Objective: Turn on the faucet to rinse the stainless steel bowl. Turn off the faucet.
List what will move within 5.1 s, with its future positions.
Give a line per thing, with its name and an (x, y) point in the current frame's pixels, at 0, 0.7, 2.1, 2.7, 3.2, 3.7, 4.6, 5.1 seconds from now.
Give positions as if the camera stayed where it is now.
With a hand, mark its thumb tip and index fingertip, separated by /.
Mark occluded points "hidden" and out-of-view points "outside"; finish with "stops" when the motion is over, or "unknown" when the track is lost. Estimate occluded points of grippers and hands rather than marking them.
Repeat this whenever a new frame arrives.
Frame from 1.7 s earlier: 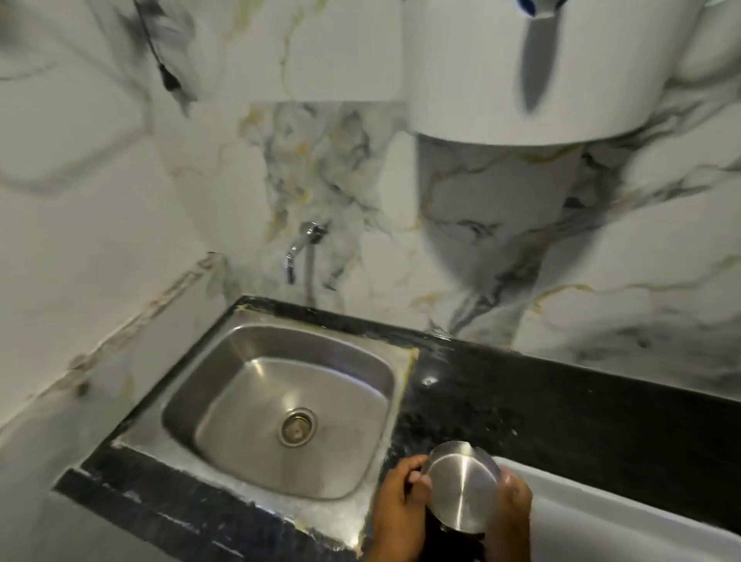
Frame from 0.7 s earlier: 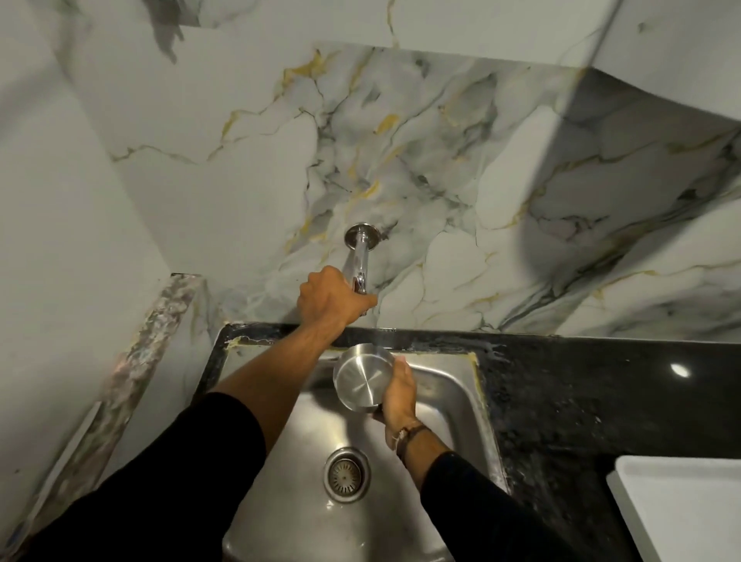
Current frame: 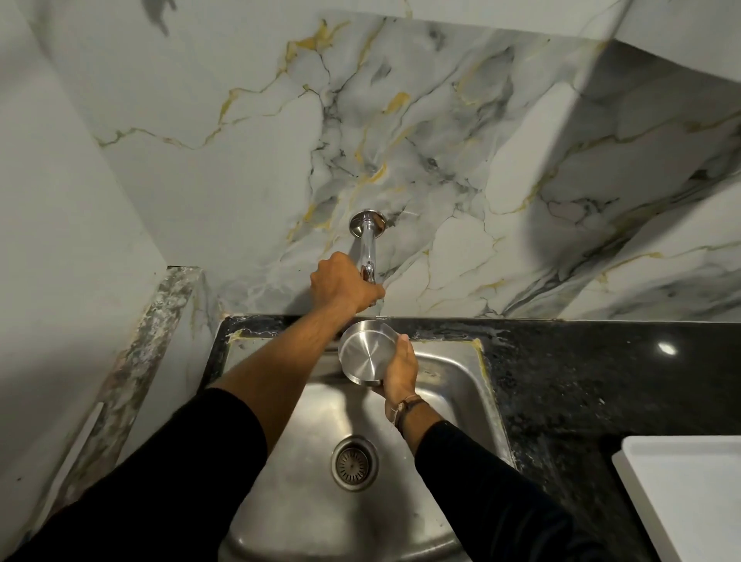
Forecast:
stainless steel bowl: (368, 352) (362, 375) (364, 387) (368, 378) (371, 382) (377, 366) (407, 408) (524, 494)
left hand: (387, 293)/(359, 290) (379, 298)/(369, 292) (380, 298)/(370, 293) (378, 299)/(372, 292) (378, 299)/(372, 289) (394, 288)/(356, 289) (378, 319)/(369, 326) unknown
right hand: (402, 336)/(385, 338) (396, 362)/(378, 361) (399, 375)/(386, 368) (402, 371)/(389, 365) (405, 374)/(393, 368) (383, 357)/(383, 340) (427, 386)/(422, 371) (559, 474)/(539, 463)

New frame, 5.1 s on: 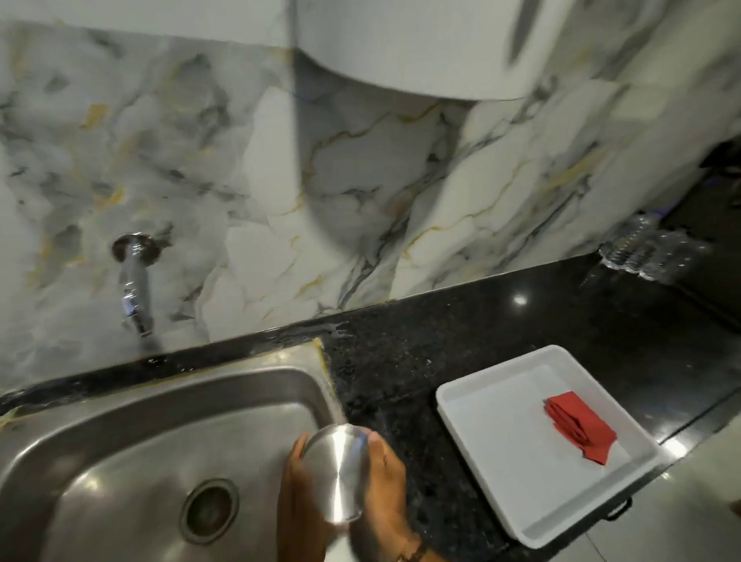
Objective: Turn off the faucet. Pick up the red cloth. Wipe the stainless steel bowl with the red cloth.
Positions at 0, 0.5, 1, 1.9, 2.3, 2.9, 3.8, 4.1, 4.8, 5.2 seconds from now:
stainless steel bowl: (338, 473) (508, 466) (535, 462) (336, 491) (248, 494) (211, 475) (203, 434) (210, 443) (185, 457) (164, 444)
red cloth: (580, 425) (580, 425) (569, 421) (323, 447) (243, 509) (273, 402) (232, 476) (224, 503) (204, 390) (212, 425)
right hand: (369, 440)/(347, 437) (585, 415)/(582, 411) (592, 411)/(594, 408) (333, 493)/(330, 477) (248, 517)/(228, 525) (278, 413)/(267, 394) (206, 448)/(213, 440) (203, 487)/(195, 487) (209, 391)/(198, 373) (210, 419)/(191, 396)

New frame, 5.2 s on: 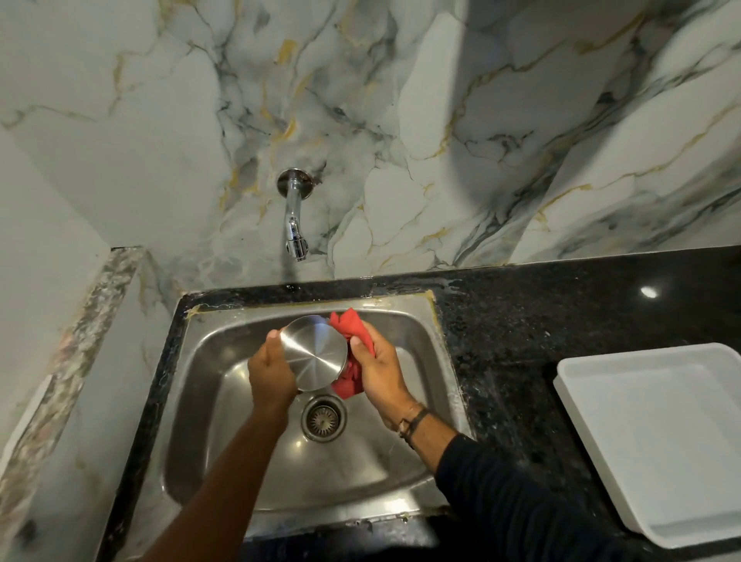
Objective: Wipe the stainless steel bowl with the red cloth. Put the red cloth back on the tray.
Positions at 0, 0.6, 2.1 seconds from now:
stainless steel bowl: (311, 352) (296, 340) (571, 432)
red cloth: (351, 345) (336, 359) outside
left hand: (271, 332)/(295, 348) (256, 359)/(269, 353) (556, 433)/(537, 429)
right hand: (353, 340)/(340, 317) (341, 357)/(339, 331) outside

